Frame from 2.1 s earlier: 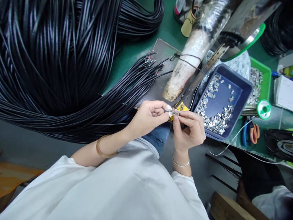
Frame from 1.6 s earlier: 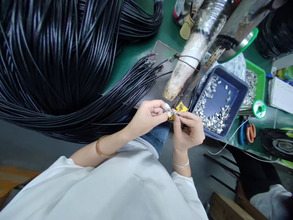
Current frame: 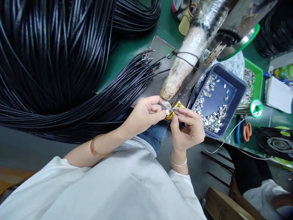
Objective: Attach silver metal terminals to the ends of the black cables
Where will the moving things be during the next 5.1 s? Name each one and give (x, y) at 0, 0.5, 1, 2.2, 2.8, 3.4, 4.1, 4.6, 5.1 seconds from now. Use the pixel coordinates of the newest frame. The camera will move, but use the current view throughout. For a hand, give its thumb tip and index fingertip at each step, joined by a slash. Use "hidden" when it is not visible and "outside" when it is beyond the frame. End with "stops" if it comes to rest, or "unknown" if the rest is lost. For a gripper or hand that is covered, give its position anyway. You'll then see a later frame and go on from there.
black cable: (157, 108) (155, 136) hidden hidden hidden hidden hidden hidden hidden
black cable: hidden hidden (130, 70) (157, 116) (156, 117) (157, 120) (156, 111) stops
silver metal terminal: (174, 110) (167, 138) hidden hidden hidden hidden hidden hidden hidden
silver metal terminal: hidden hidden hidden hidden (173, 117) (173, 119) (175, 114) (172, 111) (174, 110)
solder wire: (223, 143) (228, 144) (235, 145) (238, 139) (226, 152) (225, 149) (224, 147) (224, 146) (224, 145)
left hand: (171, 113)/(168, 110) (162, 140)/(164, 137) (137, 77)/(135, 75) (167, 120)/(165, 118) (170, 120)/(169, 121) (171, 122)/(167, 129) (170, 114)/(169, 115) (171, 114)/(169, 114) (173, 113)/(172, 112)

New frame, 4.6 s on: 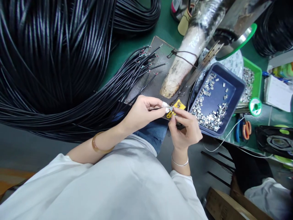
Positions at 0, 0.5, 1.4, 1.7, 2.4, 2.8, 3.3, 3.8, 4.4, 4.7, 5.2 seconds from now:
black cable: (156, 109) (156, 108) (155, 109) (155, 108) (155, 108) (155, 117) (153, 113) (156, 110) stops
silver metal terminal: (172, 109) (174, 108) (173, 109) (173, 107) (172, 107) (170, 117) (171, 113) (173, 109) (173, 110) (173, 108) (171, 110)
left hand: (171, 112)/(169, 112) (172, 111)/(172, 110) (170, 111)/(171, 112) (170, 110)/(170, 112) (170, 111)/(170, 112) (170, 123)/(165, 125) (170, 118)/(168, 117) (171, 113)/(169, 115) (171, 112)/(171, 113) (171, 109)/(173, 111) (170, 111)/(169, 113)
right hand: (172, 116)/(173, 118) (173, 114)/(175, 114) (172, 115)/(174, 115) (172, 115)/(174, 115) (173, 115)/(174, 114) (172, 119)/(172, 122) (174, 117)/(175, 116) (172, 114)/(172, 114) (172, 114)/(173, 113) (171, 112)/(173, 112) (169, 114)/(170, 116)

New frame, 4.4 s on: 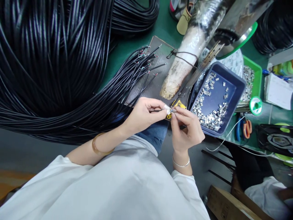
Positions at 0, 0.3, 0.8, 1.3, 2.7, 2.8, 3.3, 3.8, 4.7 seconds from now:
black cable: (156, 111) (156, 109) (155, 110) (153, 125) (155, 113) (155, 113) (154, 115) (152, 140) hidden
silver metal terminal: (174, 111) (173, 109) (172, 111) (166, 124) (173, 109) (173, 109) (172, 111) (164, 143) hidden
solder wire: (224, 141) (223, 141) (224, 139) (235, 128) (224, 138) (224, 138) (224, 139) (237, 125) (217, 96)
left hand: (171, 113)/(172, 114) (172, 111)/(173, 112) (170, 112)/(169, 114) (163, 127)/(161, 130) (166, 113)/(170, 111) (166, 113)/(170, 111) (166, 113)/(170, 112) (158, 142)/(159, 143) (167, 128)/(166, 123)
right hand: (172, 115)/(173, 115) (172, 113)/(173, 113) (169, 115)/(171, 117) (221, 138)/(242, 137) (172, 115)/(175, 117) (172, 114)/(175, 116) (171, 115)/(174, 118) (217, 126)/(244, 125) (219, 109)/(222, 111)

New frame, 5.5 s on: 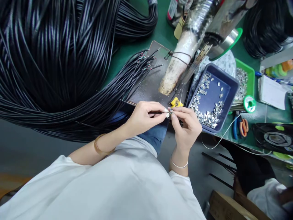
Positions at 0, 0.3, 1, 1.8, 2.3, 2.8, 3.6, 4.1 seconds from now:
black cable: (156, 112) (156, 114) (153, 106) (156, 104) (155, 104) (156, 105) (155, 105) (154, 104)
silver metal terminal: (171, 112) (172, 114) (169, 108) (171, 104) (171, 104) (172, 106) (171, 104) (169, 104)
solder wire: (222, 139) (220, 138) (217, 136) (216, 133) (217, 132) stops
left hand: (168, 115)/(169, 116) (170, 114)/(166, 120) (168, 108)/(165, 113) (168, 105)/(168, 107) stops

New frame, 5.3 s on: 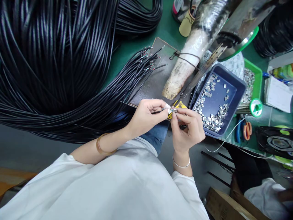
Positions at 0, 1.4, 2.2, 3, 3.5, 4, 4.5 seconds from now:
black cable: (157, 112) (157, 113) (157, 114) (155, 113) (156, 111) (154, 137) hidden
silver metal terminal: (175, 111) (176, 112) (175, 110) (175, 111) (177, 109) (169, 144) hidden
solder wire: (224, 142) (224, 140) (224, 137) (224, 138) (224, 138) (224, 140) (234, 135)
left hand: (172, 112)/(171, 115) (169, 115)/(170, 116) (168, 113)/(172, 111) (168, 113)/(167, 118) (170, 110)/(171, 114) (163, 141)/(165, 144) (142, 90)/(147, 85)
right hand: (173, 114)/(175, 115) (185, 117)/(190, 115) (174, 114)/(176, 116) (173, 116)/(176, 118) (174, 114)/(176, 114) (192, 118)/(196, 119) (242, 136)/(248, 128)

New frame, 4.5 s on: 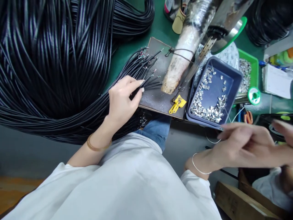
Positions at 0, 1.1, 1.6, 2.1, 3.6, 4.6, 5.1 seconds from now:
black cable: (137, 89) (158, 108) (160, 113) (160, 114) (159, 104) (158, 105) (159, 102)
silver metal terminal: hidden hidden (175, 110) (175, 110) (175, 103) stops
solder wire: (232, 121) (210, 95) (228, 135) (226, 133) (224, 130) (224, 128) (224, 127)
left hand: (142, 88)/(146, 83) (170, 112)/(167, 110) (177, 117)/(172, 115) (172, 115)/(171, 119) (171, 105)/(171, 108) (171, 104)/(171, 108) (172, 101)/(172, 105)
right hand: (240, 121)/(245, 113) (208, 107)/(211, 109) (176, 111)/(176, 110) (175, 114)/(176, 112) (174, 110)/(176, 110) (173, 110)/(176, 111) (174, 108)/(175, 106)

